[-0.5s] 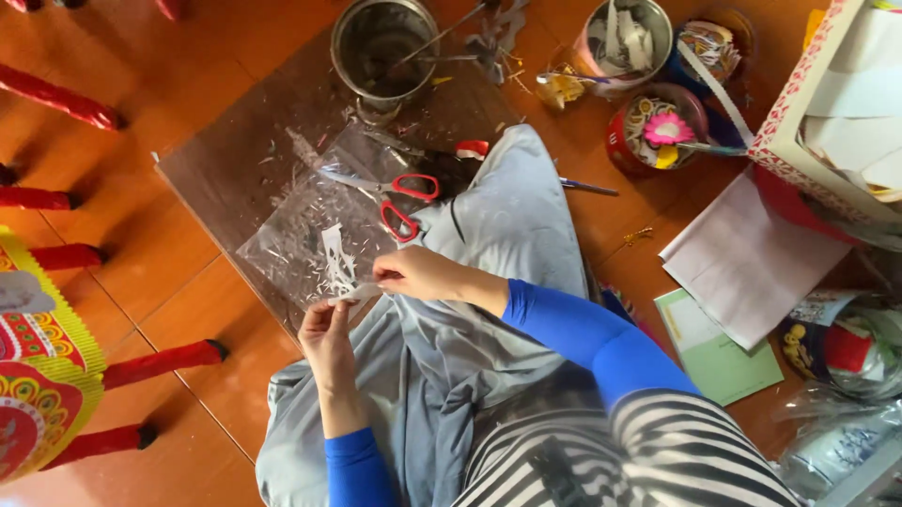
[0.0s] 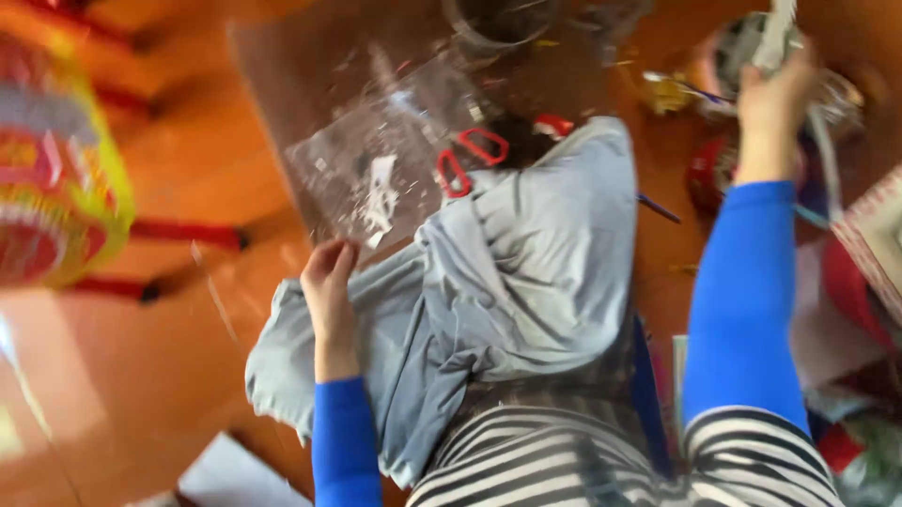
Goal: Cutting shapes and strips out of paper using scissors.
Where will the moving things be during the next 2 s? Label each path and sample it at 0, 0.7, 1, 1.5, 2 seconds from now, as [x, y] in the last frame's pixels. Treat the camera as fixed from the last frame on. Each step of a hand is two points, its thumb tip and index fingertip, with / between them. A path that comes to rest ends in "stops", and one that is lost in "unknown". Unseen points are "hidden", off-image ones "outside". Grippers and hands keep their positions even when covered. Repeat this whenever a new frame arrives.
white paper cutout scrap: [379, 194] [392, 180] [394, 194] stops
red-handled scissors: [451, 145] [451, 145] [444, 125] [505, 100] [576, 99]
left hand: [347, 250]/[349, 242] [378, 245]/[354, 223] [369, 231]/[353, 220] [357, 230]/[343, 228] [354, 232]/[337, 228]
right hand: [756, 68]/[801, 35] [386, 165]/[382, 143] [404, 159]/[399, 130] [486, 113]/[496, 91] [528, 109]/[539, 63]

